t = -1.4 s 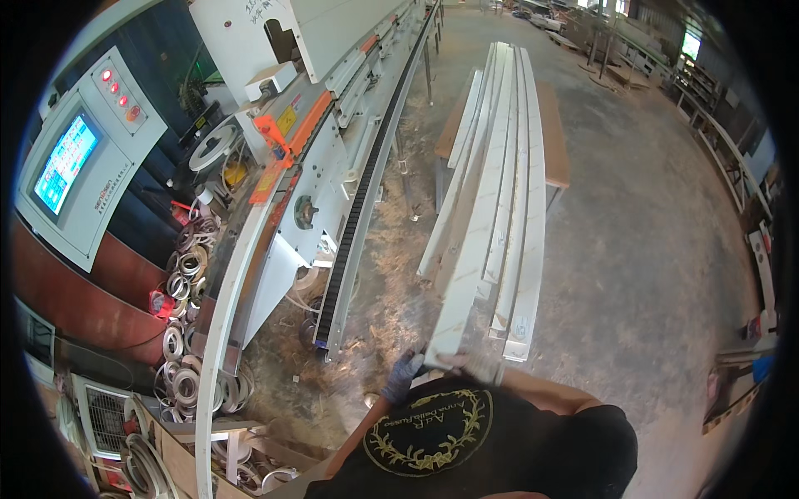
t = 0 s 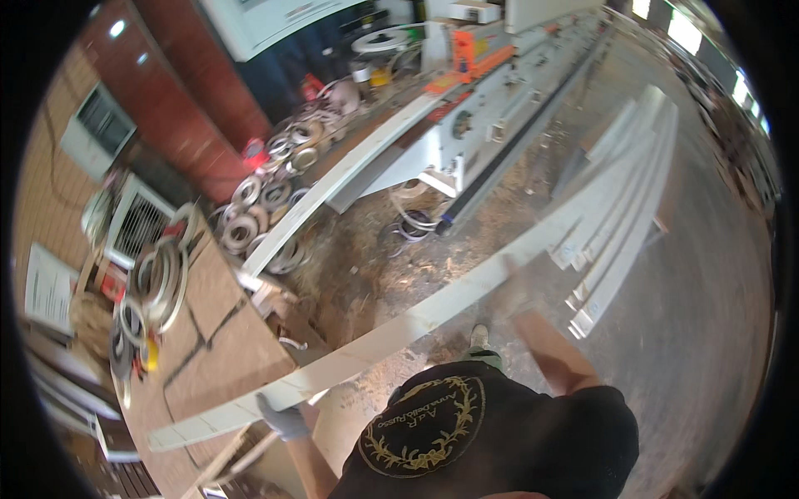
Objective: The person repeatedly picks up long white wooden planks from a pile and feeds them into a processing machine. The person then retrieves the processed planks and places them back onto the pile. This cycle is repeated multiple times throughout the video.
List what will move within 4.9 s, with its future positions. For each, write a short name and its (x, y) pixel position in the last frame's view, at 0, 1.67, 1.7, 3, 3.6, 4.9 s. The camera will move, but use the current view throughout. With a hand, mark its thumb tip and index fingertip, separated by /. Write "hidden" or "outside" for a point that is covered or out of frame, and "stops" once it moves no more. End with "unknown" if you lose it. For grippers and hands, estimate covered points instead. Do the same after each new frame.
long white marbled plank: (399, 332) (307, 316) (309, 315) (332, 296) (344, 285) (372, 267)
left hand: (254, 398)/(265, 383) (285, 358)/(261, 351) (284, 358)/(260, 351) (281, 360)/(259, 351) (296, 351)/(264, 344) (363, 296)/(338, 275)
right hand: (507, 258)/(489, 257) (375, 291)/(373, 294) (382, 297)/(380, 300) (463, 356)/(467, 356) (464, 352)/(468, 352) (492, 305)/(493, 307)

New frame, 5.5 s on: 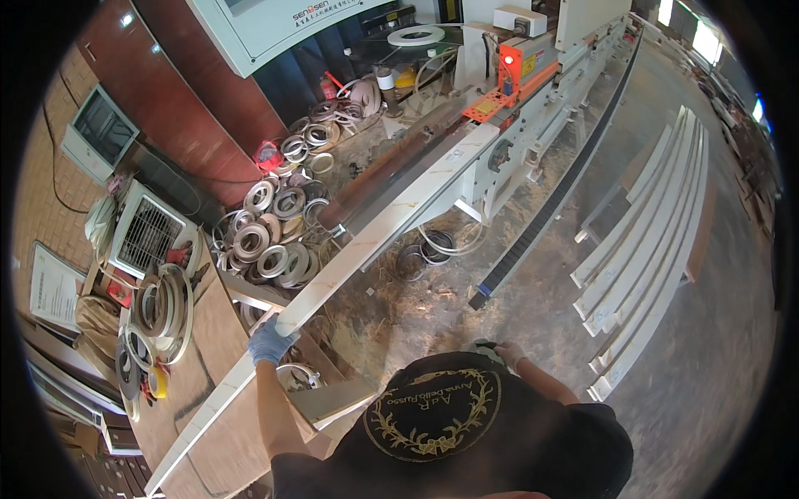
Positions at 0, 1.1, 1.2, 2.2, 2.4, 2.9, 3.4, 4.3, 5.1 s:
long white marbled plank: (318, 289) (311, 275) (310, 273) (324, 265) (323, 264) (323, 264) (324, 264) (338, 250) (340, 242)
left hand: (299, 336)/(278, 318) (312, 294)/(289, 275) (312, 295)/(289, 276) (315, 299)/(291, 278) (315, 299)/(291, 278) (315, 298)/(291, 278) (315, 298)/(290, 278) (338, 278)/(311, 257) (365, 241)/(352, 224)
right hand: (493, 348)/(492, 350) (386, 214)/(408, 187) (385, 211)/(409, 185) (391, 207)/(413, 177) (391, 207)/(413, 176) (391, 207)/(413, 176) (392, 205)/(413, 175) (416, 184)/(435, 155) (407, 247)/(412, 212)

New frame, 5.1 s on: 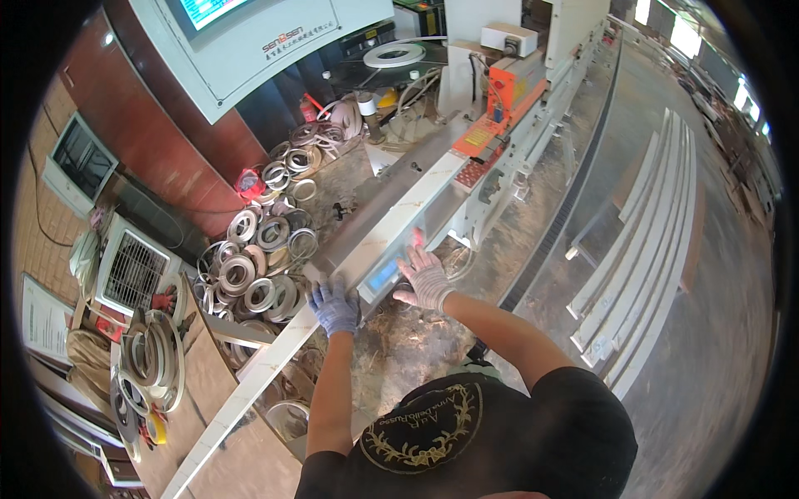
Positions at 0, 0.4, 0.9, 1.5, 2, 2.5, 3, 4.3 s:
long white marbled plank: (327, 294) (346, 278) (348, 272) (355, 269) (365, 258) (363, 258) (330, 297) (381, 265)
long white marbled plank: (652, 243) (652, 243) (652, 243) (653, 269) (643, 305) (635, 307) (642, 301) (629, 310)
left hand: (353, 292)/(338, 275) (350, 290)/(341, 271) (347, 290)/(338, 272) (342, 289)/(330, 272) (341, 289)/(329, 271) (340, 288)/(328, 271) (348, 288)/(333, 273) (509, 415)/(497, 392)
right hand: (397, 296)/(400, 258) (440, 359)/(440, 326) (558, 358)/(577, 362) (584, 345)/(584, 351) (539, 401)/(532, 403) (545, 391)/(536, 397) (559, 392)/(548, 397) (574, 358)/(560, 356)

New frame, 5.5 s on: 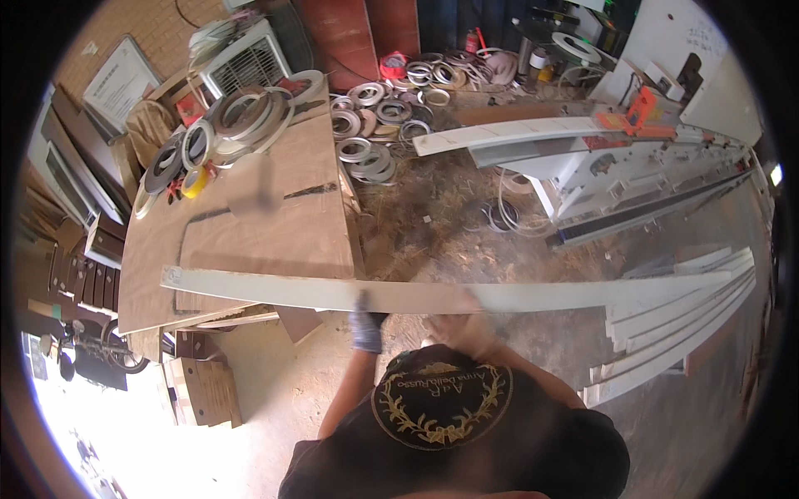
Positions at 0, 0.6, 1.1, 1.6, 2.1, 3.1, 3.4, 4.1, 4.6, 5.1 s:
long white marbled plank: (431, 298) (476, 302) (428, 285) (335, 204) (366, 190) (366, 190) (366, 190) (405, 183) (419, 163) (417, 151)
left hand: (358, 289)/(370, 286) (362, 294)/(383, 289) (279, 293)/(283, 291) (302, 315)/(292, 310) (327, 293)/(312, 280) (340, 245)/(322, 230) (336, 245)/(319, 232) (348, 207)/(347, 175) (395, 180)/(389, 153) (424, 163)/(418, 138)
right hand: (465, 292)/(442, 292) (499, 297)/(490, 295) (585, 273)/(571, 267) (408, 182)/(398, 187) (427, 249)/(418, 254) (538, 236)/(546, 230) (538, 236)/(547, 234) (542, 241)/(547, 235) stops

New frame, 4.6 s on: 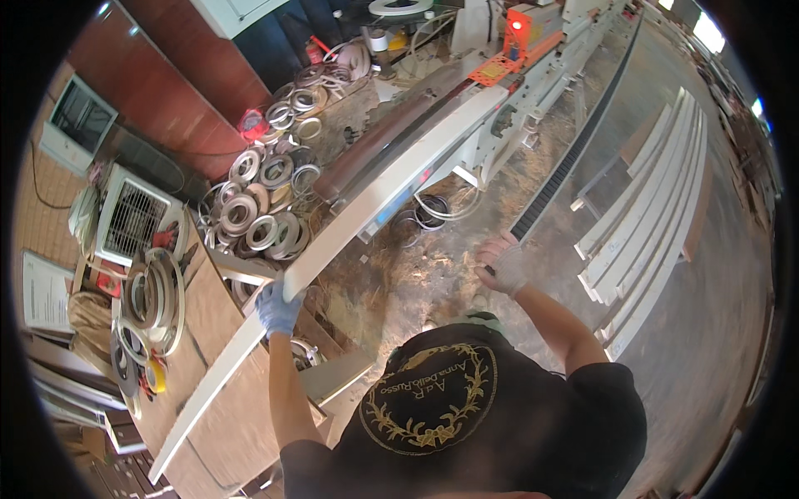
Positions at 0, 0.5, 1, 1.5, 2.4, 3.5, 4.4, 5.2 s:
long white marbled plank: (312, 262) (301, 255) (293, 263) (326, 225) (347, 203) (336, 215) (366, 186) (367, 179)
left hand: (302, 295)/(279, 272) (315, 263)/(295, 240) (324, 253)/(299, 232) (322, 254)/(298, 234) (319, 256)/(293, 237) (276, 306)/(254, 288) (291, 288)/(270, 271) (365, 253)/(351, 229)
right hand: (478, 270)/(481, 260) (480, 268)/(482, 260) (479, 262)/(482, 255) (393, 191)/(406, 159) (390, 203)/(394, 162) (389, 200)/(393, 162) (405, 185)/(409, 147) (506, 273)/(509, 249)

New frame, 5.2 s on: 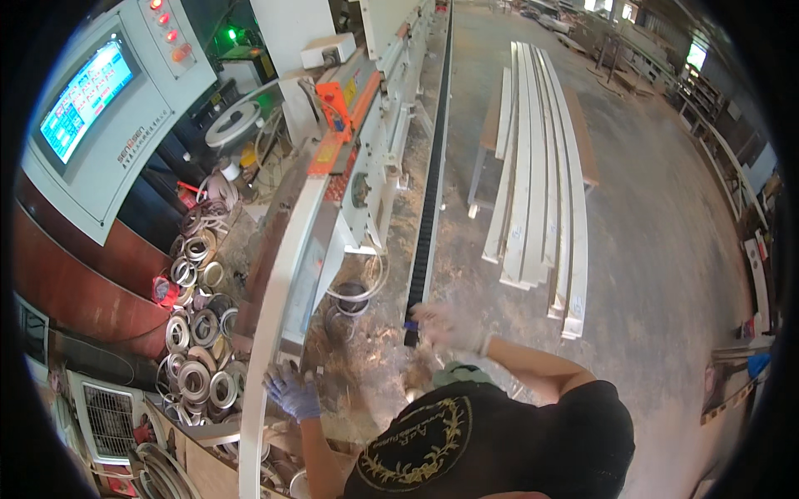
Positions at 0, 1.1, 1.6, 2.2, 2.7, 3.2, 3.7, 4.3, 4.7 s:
long white marbled plank: (272, 312) (253, 378) stops
long white marbled plank: (577, 187) (581, 205) (583, 199) (547, 254) (438, 409) (425, 444) (477, 403) (397, 443) (377, 454)
left hand: (306, 375)/(283, 361) (475, 370)/(456, 359) (510, 345)/(496, 335) (438, 413)/(442, 405) (412, 448)/(405, 436) (391, 491)/(388, 475) outside outside outside
right hand: (424, 332)/(416, 310) (558, 319)/(582, 295) (561, 300)/(555, 303) (520, 286)/(509, 293) (483, 318)/(467, 336) (513, 265)/(495, 274) (473, 348)/(459, 342) (421, 419)/(413, 416) (520, 451)/(503, 431)

